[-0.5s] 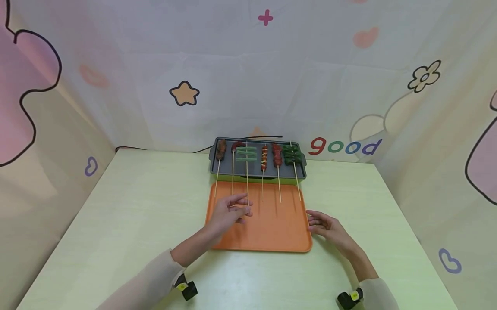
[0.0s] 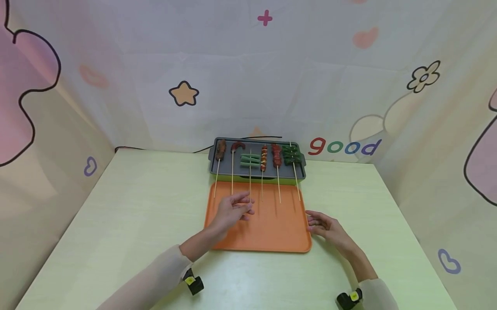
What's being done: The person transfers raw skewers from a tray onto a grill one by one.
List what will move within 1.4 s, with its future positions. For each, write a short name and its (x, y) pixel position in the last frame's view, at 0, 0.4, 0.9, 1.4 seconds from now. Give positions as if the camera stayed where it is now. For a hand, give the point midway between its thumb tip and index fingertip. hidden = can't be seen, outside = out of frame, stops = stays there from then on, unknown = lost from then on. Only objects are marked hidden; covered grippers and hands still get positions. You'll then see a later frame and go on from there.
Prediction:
left hand: (253, 196) (254, 195) (254, 196) (245, 214)

